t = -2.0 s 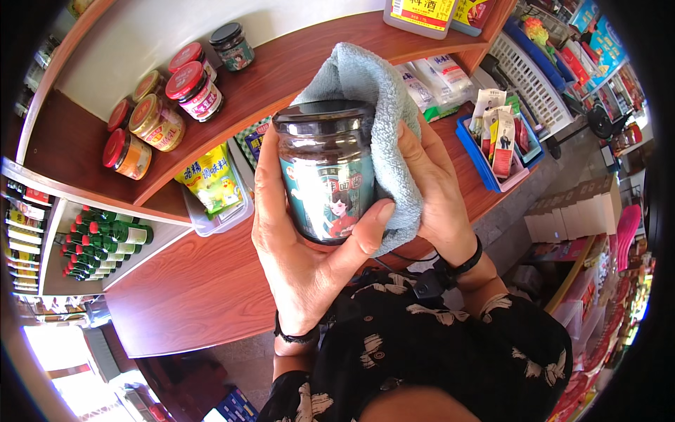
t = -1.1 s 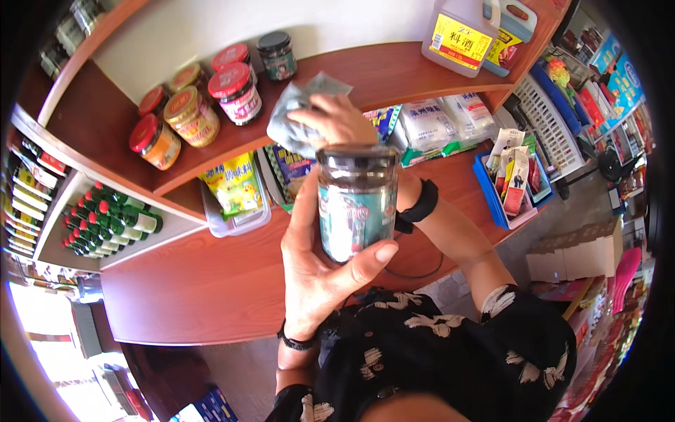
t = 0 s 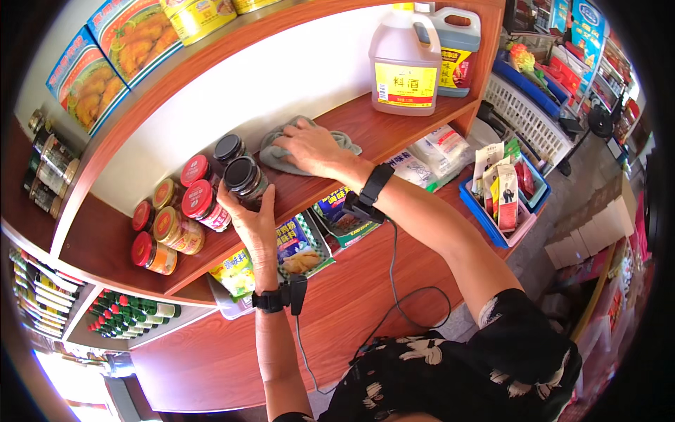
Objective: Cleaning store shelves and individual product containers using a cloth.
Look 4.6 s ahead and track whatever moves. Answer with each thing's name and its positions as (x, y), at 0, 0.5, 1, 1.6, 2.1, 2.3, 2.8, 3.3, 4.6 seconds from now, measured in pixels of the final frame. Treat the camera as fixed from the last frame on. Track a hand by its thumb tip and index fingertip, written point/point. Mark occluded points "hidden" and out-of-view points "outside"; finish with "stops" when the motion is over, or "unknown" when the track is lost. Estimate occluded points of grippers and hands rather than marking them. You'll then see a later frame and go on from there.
black-lidded glass jar with teal label: (247, 183) (251, 176) (251, 168) (255, 166) (248, 166) (248, 170) (249, 163) (256, 166) (246, 174)
light blue cleaning cloth: (297, 148) (359, 130) (366, 141) (350, 147) (312, 202) (356, 250) (399, 286) stops
left hand: (273, 184)/(230, 172) (272, 182)/(227, 167) (274, 158)/(224, 153) (275, 162)/(233, 152) (268, 161)/(226, 153) (268, 164)/(228, 158) (275, 163)/(227, 156) (277, 172)/(233, 164) (270, 175)/(214, 172)
right hand: (290, 154)/(282, 140) (349, 123)/(355, 114) (362, 136)/(368, 124) (336, 149)/(343, 138) (307, 215)/(303, 199) (352, 256)/(346, 238) (313, 188)/(309, 169) (267, 136)/(261, 137) (244, 27)/(238, 35)

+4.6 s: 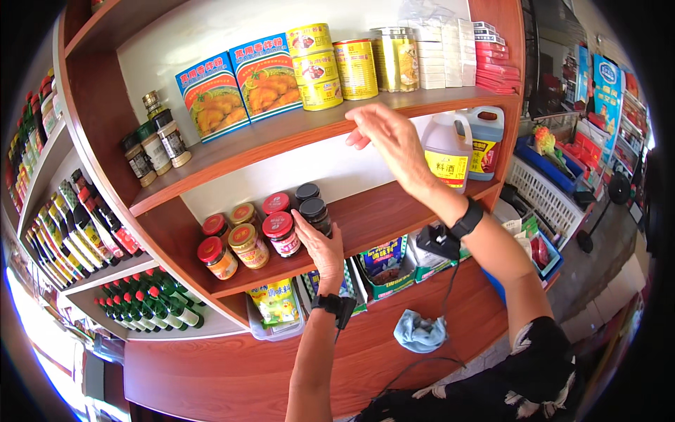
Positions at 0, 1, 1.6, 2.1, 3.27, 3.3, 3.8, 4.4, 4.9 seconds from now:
light blue cleaning cloth: (421, 331) (421, 331) (421, 331) (421, 331) (433, 317) (434, 312) (423, 348) (380, 346) (414, 346)
short yellow can: (310, 40) (313, 40) (368, 150) (381, 315) (365, 334) (367, 334) (385, 343) (360, 341) (376, 338)
left hand: (333, 223)/(292, 209) (335, 223)/(309, 202) (338, 229)/(324, 207) (329, 303)/(378, 280) (396, 342)/(321, 320) (397, 343)/(319, 321) (384, 363)/(351, 316) (318, 338)/(353, 312) (382, 359)/(331, 311)
right hand: (358, 115)/(349, 116) (294, 40)/(317, 26) (370, 197)/(395, 83) (388, 340)/(390, 282) (434, 306)/(435, 296) (438, 301)/(438, 291) (404, 350)/(400, 321) (382, 354)/(362, 334) (404, 347)/(400, 322)

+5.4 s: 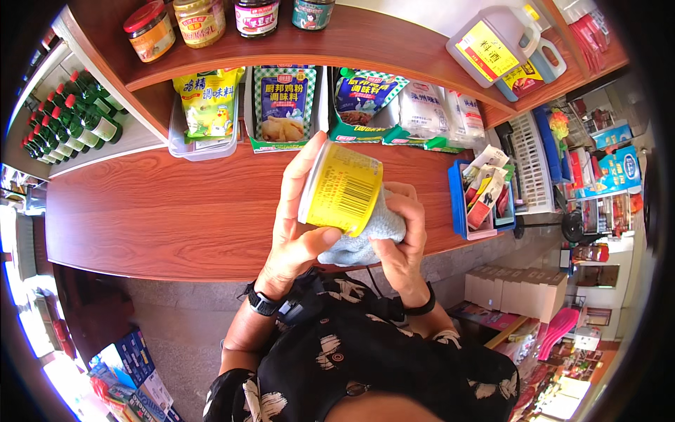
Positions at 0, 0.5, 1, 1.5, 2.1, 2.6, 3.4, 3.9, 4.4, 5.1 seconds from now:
light blue cleaning cloth: (371, 232) (366, 230) (354, 259) (343, 264) (366, 206) (384, 200) (428, 207) (437, 233) (435, 227) (437, 245)
short yellow can: (342, 190) (351, 184) (362, 186) (350, 187) (330, 163) (354, 177) (393, 25) (354, 12) (375, 10) (375, 10)
left hand: (339, 227)/(317, 135) (321, 211)/(327, 132) (345, 230)/(343, 163) (335, 209)/(339, 151) (342, 194)/(308, 144) (387, 231)/(324, 127) (417, 43)/(385, 6) (372, 25)/outside (445, 33)/outside unknown
right hand: (371, 237)/(382, 198) (372, 224)/(393, 160) (380, 215)/(374, 176) (363, 217)/(349, 189) (353, 212)/(373, 175) (412, 168)/(369, 144) (440, 186)/(408, 174) (455, 221)/(437, 209) (456, 211)/(436, 200) (458, 228)/(435, 218)

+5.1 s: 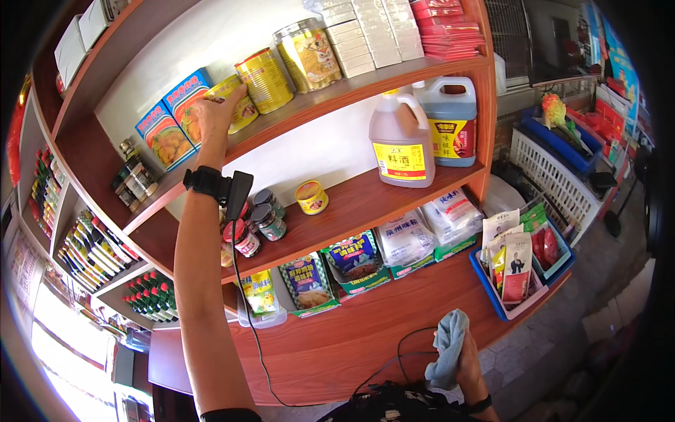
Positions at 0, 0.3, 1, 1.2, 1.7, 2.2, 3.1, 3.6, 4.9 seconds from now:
light blue cleaning cloth: (447, 348) (455, 346) (444, 320) (385, 310) (319, 315) (356, 345) (369, 287) (393, 302) (397, 322)
short yellow can: (227, 94) (225, 92) (300, 276) (328, 296) (315, 323) (332, 300) (349, 272) (351, 271) (369, 271)
left hand: (244, 85)/(212, 100) (242, 85)/(220, 102) (336, 293)/(271, 251) (354, 309)/(310, 270) (338, 334)/(308, 298) (363, 322)/(316, 279) (318, 272)/(361, 252) (352, 280)/(355, 257) (400, 279)/(356, 253)
right hand: (470, 322)/(447, 323) (477, 326)/(459, 321) (453, 310)/(450, 290) (381, 319)/(382, 280) (320, 308)/(315, 285) (349, 292)/(337, 292) (371, 300)/(369, 277) (393, 307)/(391, 287) (409, 265)/(402, 257)

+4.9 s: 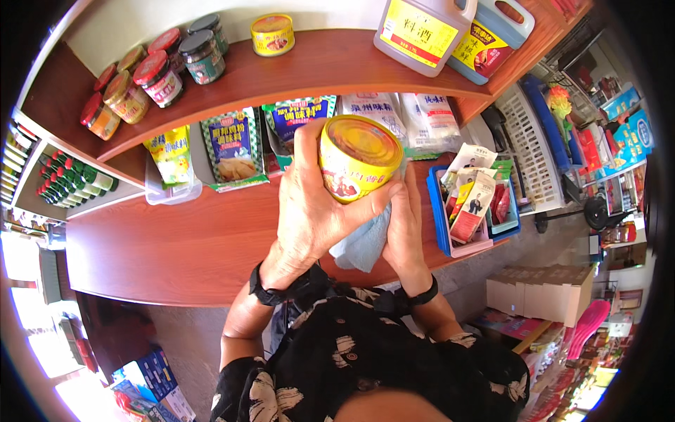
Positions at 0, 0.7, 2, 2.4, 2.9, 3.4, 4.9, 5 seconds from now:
light blue cleaning cloth: (364, 237) (361, 222) (360, 234) (343, 241) (364, 239) (364, 245) (322, 190) (311, 190)
short yellow can: (359, 158) (263, 12) (272, 14) stops
short yellow can: hidden hidden hidden hidden outside hidden (268, 172) (264, 160)
left hand: (392, 182)/(335, 123) (289, 10)/(247, 1) (275, 52)/(227, 14) unknown
right hand: (405, 166)/(389, 149) (368, 201)/(357, 194) (364, 211)/(357, 204) (342, 218)/(336, 214) (368, 216)/(360, 211) (366, 221)/(359, 213) (346, 188)/(328, 131) (301, 223)/(315, 149)

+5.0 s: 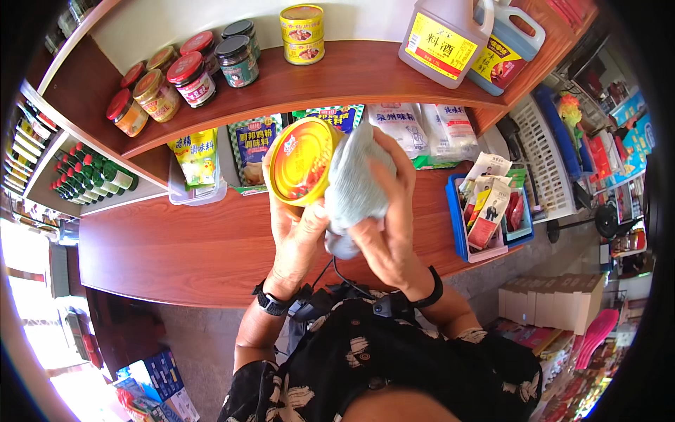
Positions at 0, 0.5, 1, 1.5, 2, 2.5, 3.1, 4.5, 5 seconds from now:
light blue cleaning cloth: (356, 188) (383, 194) (349, 235) (335, 242) (359, 215) (398, 226) (400, 188) (308, 119) (376, 106)
short yellow can: (304, 161) (334, 175) (347, 173) (341, 158) (322, 34) (296, 5) (298, 8) (306, 7) (306, 7)
left hand: (335, 209)/(285, 146) (300, 189)/(334, 145) (312, 195)/(331, 142) (361, 175)/(327, 120) (344, 43)/(315, 12) (301, 2)/outside (305, 13)/outside (195, 308)/(147, 326) unknown
right hand: (346, 218)/(360, 150) (412, 160)/(390, 134) (369, 189)/(365, 156) (334, 221)/(331, 202) (361, 213)/(362, 182) (403, 216)/(402, 198) (404, 171)/(407, 149) (297, 95)/(298, 81) (374, 78)/(382, 68)

